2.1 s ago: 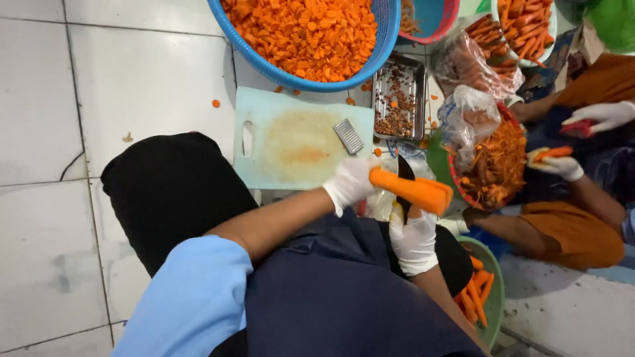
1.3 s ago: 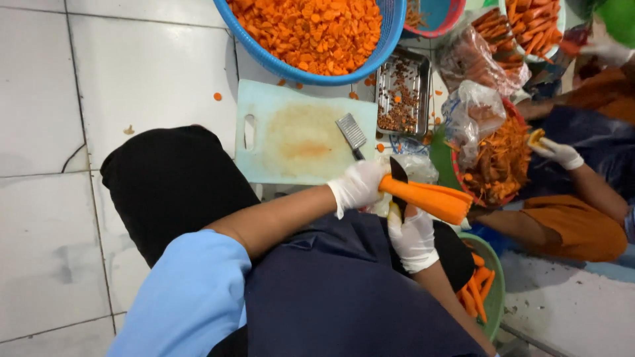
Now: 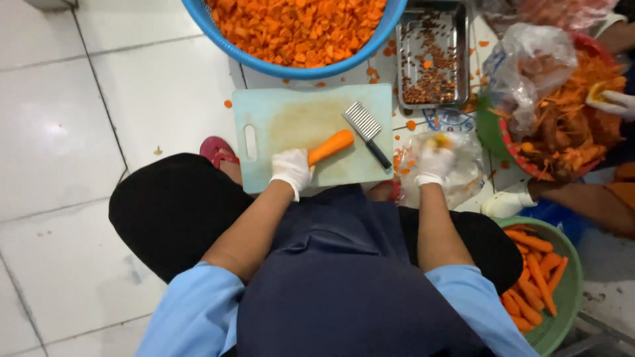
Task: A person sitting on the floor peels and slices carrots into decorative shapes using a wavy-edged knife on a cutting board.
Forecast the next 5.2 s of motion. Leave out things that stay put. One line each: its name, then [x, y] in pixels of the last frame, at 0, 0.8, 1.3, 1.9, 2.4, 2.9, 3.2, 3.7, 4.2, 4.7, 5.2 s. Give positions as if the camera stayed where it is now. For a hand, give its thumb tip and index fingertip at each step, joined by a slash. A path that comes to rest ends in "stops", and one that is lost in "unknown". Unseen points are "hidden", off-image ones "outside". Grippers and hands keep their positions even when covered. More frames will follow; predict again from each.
large peeled carrot: [325, 150] [313, 152] [308, 149] [311, 154] [312, 156] stops
wavy-edged crinkle knife: [367, 133] [362, 144] [352, 146] [347, 144] [350, 144] [347, 147] [354, 148] [349, 149] [352, 148] [350, 150] [351, 153]
left hand: [313, 167]/[302, 162] [324, 145]/[318, 139] [319, 141]/[314, 140] [322, 155]/[314, 143] [323, 157]/[315, 145] [322, 153]/[315, 145] [323, 158]/[315, 145] [325, 159]/[318, 146] stops
right hand: [429, 139]/[438, 137] [363, 151]/[374, 145] [350, 155]/[362, 147] [346, 153]/[356, 146] [349, 155]/[361, 146] [342, 154]/[353, 160] [351, 159]/[364, 150] [347, 158]/[358, 151] [350, 159]/[361, 151] [347, 161]/[360, 152] [349, 164]/[360, 153]

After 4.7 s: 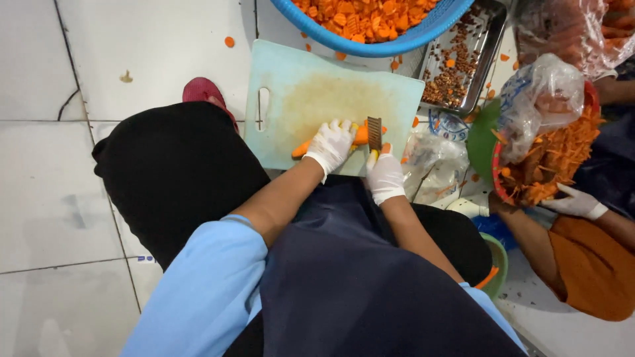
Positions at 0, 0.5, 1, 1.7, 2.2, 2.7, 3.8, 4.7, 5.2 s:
large peeled carrot: [335, 140] [335, 142] [335, 140] [335, 142] [332, 140] [333, 142] [350, 135] stops
left hand: [352, 141]/[351, 131] [352, 144]/[351, 132] [353, 141]/[351, 130] [356, 132]/[354, 132] [357, 125]/[350, 125] [362, 122]/[353, 125] [341, 127]/[336, 134] stops
right hand: [373, 154]/[386, 147] [373, 157]/[386, 148] [371, 152]/[385, 145] [369, 155]/[382, 147] [367, 153]/[381, 145] [363, 143]/[377, 135] [375, 143]/[388, 138] [370, 141]/[388, 132] [372, 145]/[383, 156]

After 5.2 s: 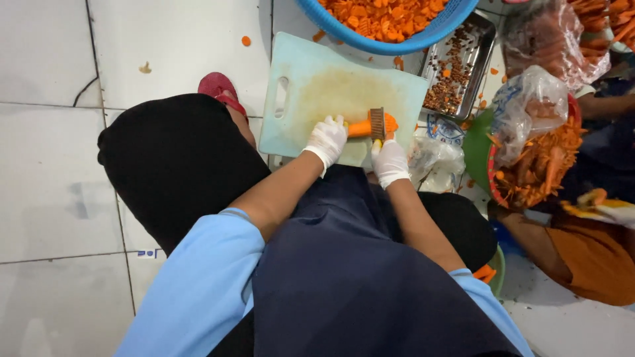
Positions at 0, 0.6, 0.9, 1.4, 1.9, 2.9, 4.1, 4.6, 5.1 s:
right hand: [374, 140]/[383, 151] [377, 141]/[390, 136] [373, 141]/[383, 146] [378, 142]/[390, 140] [373, 137]/[384, 138] [368, 134]/[380, 138] [369, 134]/[381, 131] [365, 137]/[377, 132] [365, 137]/[378, 136]

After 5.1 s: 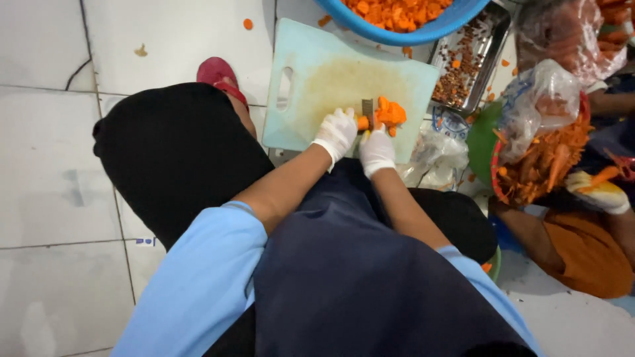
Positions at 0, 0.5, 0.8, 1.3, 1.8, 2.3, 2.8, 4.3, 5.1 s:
wavy-edged crinkle knife: [368, 122] [368, 121] [373, 125] [372, 128] [368, 127] [364, 121] [393, 121] [368, 117] [373, 124]
right hand: [366, 130]/[379, 129] [366, 130]/[376, 132] [369, 133]/[379, 140] [369, 139]/[380, 136] [364, 136]/[376, 137] [363, 129]/[376, 123] [392, 131]/[403, 131] [369, 125]/[379, 121] [372, 134]/[384, 128]

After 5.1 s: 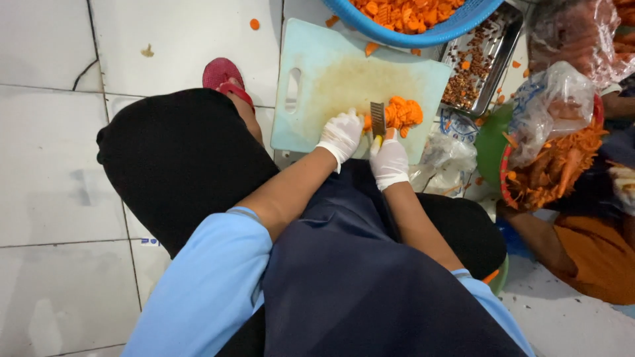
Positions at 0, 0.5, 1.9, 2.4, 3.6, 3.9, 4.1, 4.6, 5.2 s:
large peeled carrot: [365, 122] [365, 123] [356, 107] [366, 116] stops
wavy-edged crinkle knife: [378, 127] [378, 125] [375, 128] [381, 118] [373, 118] [381, 120] [376, 119] [376, 119] [372, 114]
left hand: [358, 120]/[355, 124] [357, 119]/[355, 124] [357, 114]/[348, 105] [357, 129]/[356, 119] stops
right hand: [377, 137]/[390, 131] [378, 137]/[388, 132] [374, 137]/[383, 135] [379, 129]/[389, 129] [372, 129]/[384, 123] [379, 133]/[390, 128] [374, 130]/[389, 123] [375, 131]/[389, 126] [372, 124]/[385, 119]

